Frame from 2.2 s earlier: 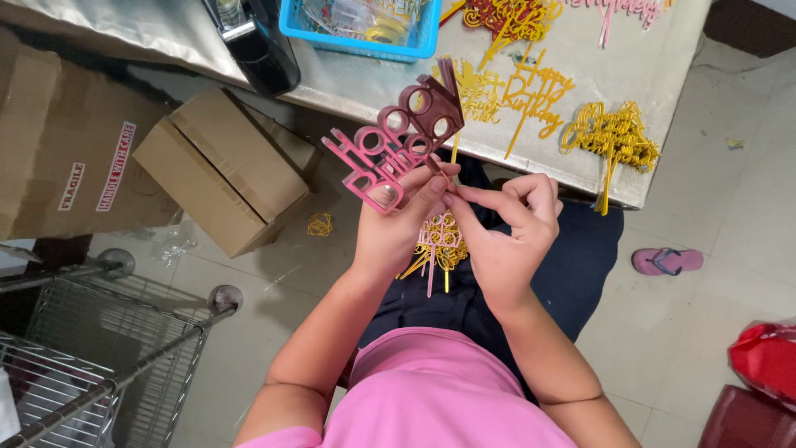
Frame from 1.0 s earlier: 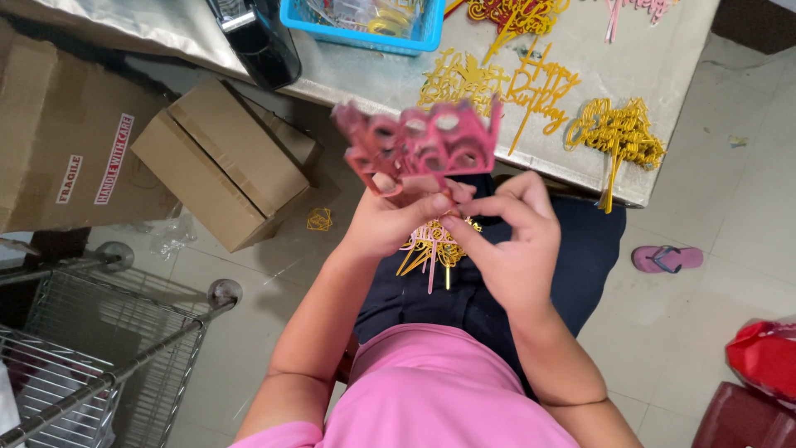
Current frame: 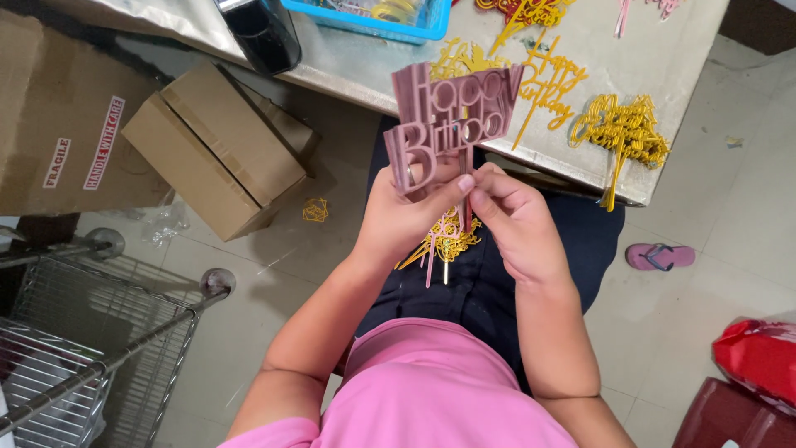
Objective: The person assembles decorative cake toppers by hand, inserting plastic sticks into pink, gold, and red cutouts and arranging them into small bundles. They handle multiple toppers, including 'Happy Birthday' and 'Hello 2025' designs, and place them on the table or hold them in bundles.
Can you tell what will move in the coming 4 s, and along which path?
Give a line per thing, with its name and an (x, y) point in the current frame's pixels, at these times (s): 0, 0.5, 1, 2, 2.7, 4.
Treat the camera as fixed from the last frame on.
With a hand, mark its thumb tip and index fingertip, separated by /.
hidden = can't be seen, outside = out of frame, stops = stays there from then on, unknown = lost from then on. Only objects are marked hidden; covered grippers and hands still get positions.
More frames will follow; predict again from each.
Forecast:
pink block-letter Happy Birthday topper bundle: (454, 119) (451, 115) (656, 118) (643, 98) (667, 137) (684, 147)
left hand: (466, 184)/(469, 180) (458, 174)/(466, 165) (438, 177)/(454, 165) (567, 119)/(576, 75) (579, 139)/(599, 123) (564, 201)/(569, 205)
right hand: (471, 192)/(461, 199) (462, 208)/(455, 212) (617, 203)/(616, 202) (568, 194)/(568, 188) (680, 155)/(686, 114) (698, 175)/(688, 149)

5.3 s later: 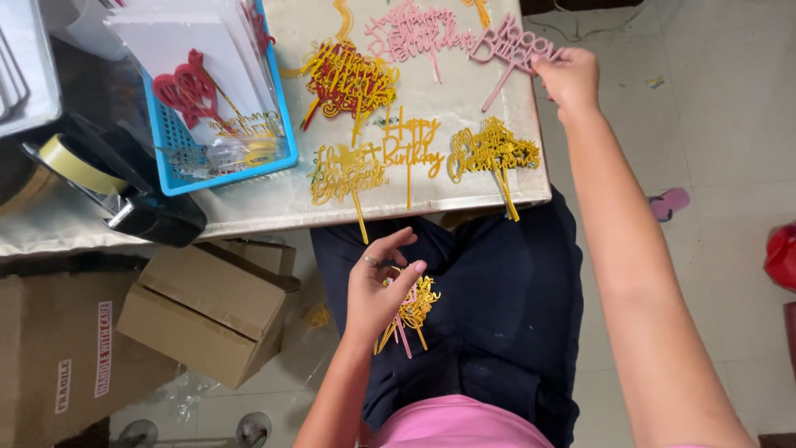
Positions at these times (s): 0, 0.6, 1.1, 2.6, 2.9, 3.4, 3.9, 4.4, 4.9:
pink block-letter Happy Birthday topper bundle: (512, 50) (534, 70) stops
pink script Happy Birthday topper bundle: (420, 32) (420, 32) (420, 31) (504, 182) (556, 202) (598, 212) (548, 204) (535, 212) (519, 202)
left hand: (423, 265)/(411, 231) (405, 264)/(399, 240) (386, 269)/(380, 245) (472, 174)/(478, 163) (485, 183)/(489, 175) (527, 214)/(520, 180) (493, 212)/(490, 199) (492, 222)/(491, 203) (481, 221)/(478, 206)
right hand: (535, 60)/(538, 64) (461, 63)/(473, 45) (473, 51)/(471, 51) (494, 196)/(497, 194) (536, 217)/(529, 215) (554, 226)/(549, 223) (515, 231)/(514, 227) (508, 230)/(514, 228) (493, 234)/(500, 225)

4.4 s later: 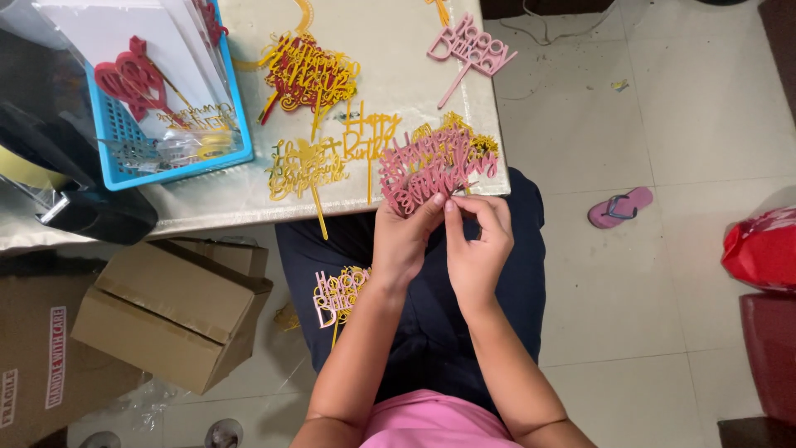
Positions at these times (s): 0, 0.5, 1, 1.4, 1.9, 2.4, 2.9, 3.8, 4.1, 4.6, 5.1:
pink script Happy Birthday topper bundle: (435, 167) (427, 160) (419, 162) (429, 174) (561, 159) (528, 194) (461, 198) (448, 173) (436, 171) stops
single pink script Happy Birthday topper: hidden hidden hidden hidden (395, 173) (404, 290) (395, 305) stops
left hand: (439, 196)/(437, 177) (430, 197)/(427, 182) (420, 197)/(421, 186) (433, 211)/(423, 200) (406, 196)/(407, 194) (393, 302)/(394, 292) (355, 267)/(339, 247) (427, 219)/(433, 211) (436, 217)/(448, 207) stops
right hand: (451, 202)/(457, 200) (438, 207)/(444, 197) (460, 188)/(448, 180) (470, 199)/(476, 180) (560, 183)/(548, 173) (551, 212)/(542, 202) (503, 220)/(504, 212) (520, 198)/(516, 191) (489, 193)/(492, 184) stops

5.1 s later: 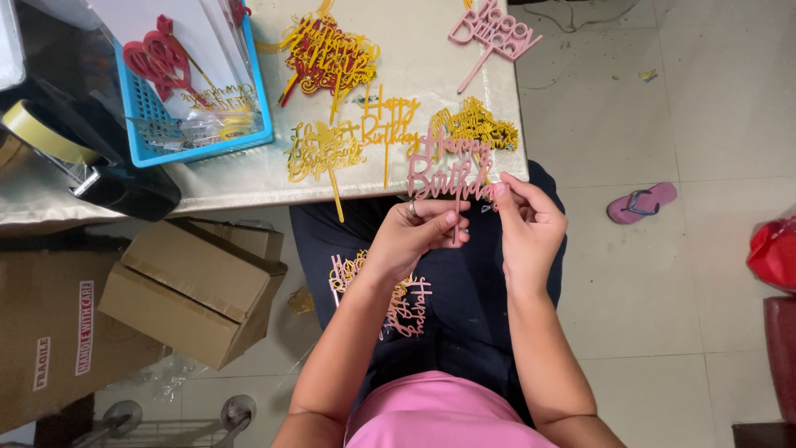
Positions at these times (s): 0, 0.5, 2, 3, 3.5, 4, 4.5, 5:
pink script Happy Birthday topper bundle: (451, 168) (448, 174) (334, 217) (93, 334) (121, 324) (126, 311) (144, 307) (157, 305)
piece of clear tape: hidden hidden hidden (97, 176) (90, 174) (92, 192) (99, 190) (59, 170)
left hand: (451, 215)/(465, 206) (446, 218)/(458, 208) (350, 252)/(358, 246) (141, 339)/(141, 330) (157, 335)/(164, 322) (157, 329)/(170, 313) (170, 325)/(179, 315) (185, 325)/(187, 317)
right hand: (500, 188)/(503, 175) (498, 192)/(496, 177) (379, 199)/(375, 186) (88, 173)/(122, 171) (83, 170)/(101, 164) (93, 183)/(100, 174) (101, 198)/(127, 163) (51, 165)/(72, 124)

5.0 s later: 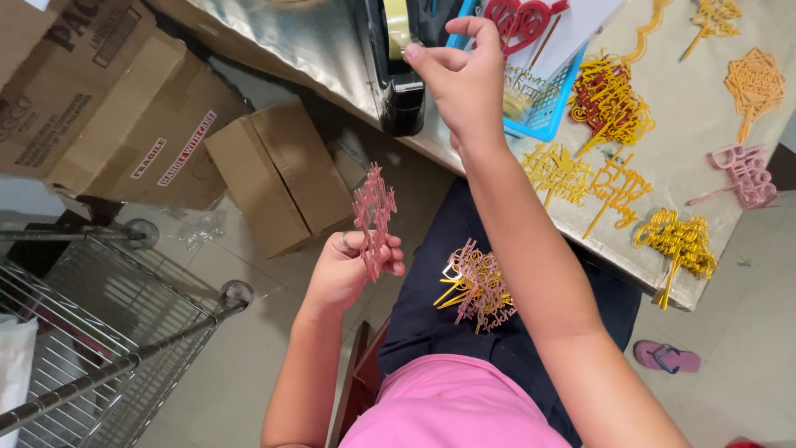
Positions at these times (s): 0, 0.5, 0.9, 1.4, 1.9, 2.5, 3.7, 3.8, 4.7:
pink script Happy Birthday topper bundle: (373, 217) (383, 219) (385, 220) (383, 219) (386, 222) (389, 222) (389, 216) (383, 202) (554, 201)
piece of clear tape: (405, 55) (402, 85) (404, 87) (404, 87) (405, 83) (407, 93) (431, 147) (441, 167) (596, 260)
left hand: (385, 250)/(391, 245) (390, 252)/(397, 248) (389, 254)/(400, 248) (389, 253)/(400, 247) (388, 252)/(398, 250) (388, 252)/(399, 249) (389, 248)/(398, 246) (391, 238)/(398, 235) (545, 245)/(549, 235)
right hand: (412, 50)/(450, 26) (406, 97)/(443, 91) (409, 92)/(443, 85) (405, 92)/(446, 84) (409, 96)/(444, 88) (407, 100)/(437, 92) (433, 144)/(444, 119) (449, 168)/(451, 151) (604, 264)/(614, 264)

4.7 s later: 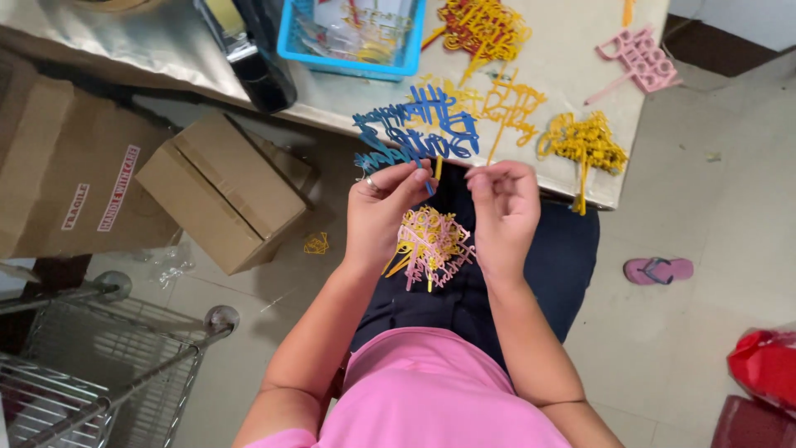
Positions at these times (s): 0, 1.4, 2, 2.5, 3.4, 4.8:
pink script Happy Birthday topper bundle: (417, 129) (557, 142) (503, 135) (494, 179) (506, 185) (562, 160)
piece of clear tape: (469, 175) (540, 198) hidden hidden hidden hidden
left hand: (421, 176)/(425, 165) (543, 198)/(558, 193) (513, 174)/(522, 170) (497, 210)/(503, 203) (506, 221)/(516, 215) (560, 204)/(570, 202)
right hand: (477, 177)/(488, 174) (547, 217)/(567, 194) (557, 208)/(567, 200) (593, 260)/(599, 258) (525, 255)/(530, 253) (593, 251)/(604, 250)

